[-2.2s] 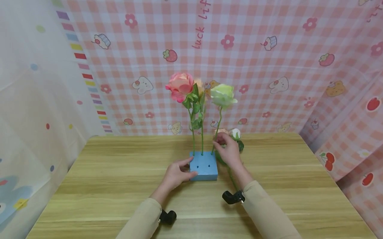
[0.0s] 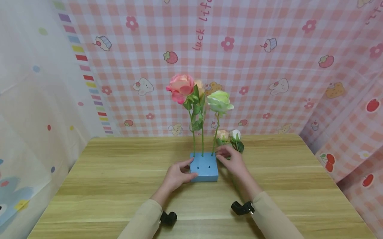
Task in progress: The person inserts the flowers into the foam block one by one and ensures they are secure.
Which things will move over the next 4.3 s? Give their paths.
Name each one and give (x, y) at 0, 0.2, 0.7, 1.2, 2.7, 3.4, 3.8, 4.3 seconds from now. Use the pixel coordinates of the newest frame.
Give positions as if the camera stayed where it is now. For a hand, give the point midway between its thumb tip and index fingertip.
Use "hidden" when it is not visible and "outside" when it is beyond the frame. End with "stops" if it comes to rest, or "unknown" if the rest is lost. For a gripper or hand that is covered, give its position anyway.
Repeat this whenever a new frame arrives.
white rose: (238, 146) (238, 146) (238, 146) (238, 146) (239, 155) (239, 156) (238, 156) (241, 152)
right hand: (215, 151) (218, 155) (228, 162) (240, 168) (241, 176) (242, 178) (242, 177) (244, 175)

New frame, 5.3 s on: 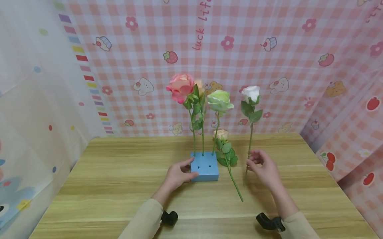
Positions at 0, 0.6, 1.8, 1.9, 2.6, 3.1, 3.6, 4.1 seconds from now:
white rose: (252, 121) (240, 122) (202, 123) (202, 123) (196, 129) stops
right hand: (244, 156) (232, 155) (200, 149) (199, 149) (197, 152) (197, 153) stops

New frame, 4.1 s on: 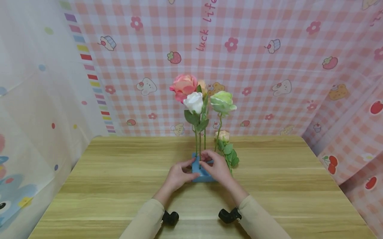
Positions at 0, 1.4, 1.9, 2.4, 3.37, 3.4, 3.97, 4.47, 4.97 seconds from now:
peach rose: (229, 157) (229, 157) (229, 157) (229, 157) (228, 158) (228, 158) (230, 157) (233, 153) (237, 142)
right hand: (198, 157) (230, 168) (229, 174) (229, 176) (231, 177) (231, 177) (232, 176) (234, 171) (233, 163)

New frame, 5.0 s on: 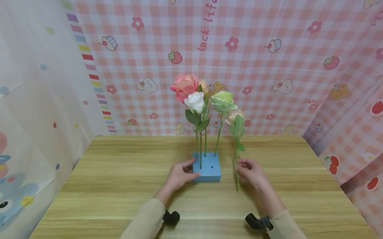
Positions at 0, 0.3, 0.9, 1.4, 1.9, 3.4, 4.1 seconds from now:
peach rose: (238, 141) (246, 131) (243, 127) (230, 128) (226, 129) (224, 135) (225, 136)
right hand: (234, 163) (234, 156) (224, 155) (215, 156) (212, 154) (210, 159) (211, 160)

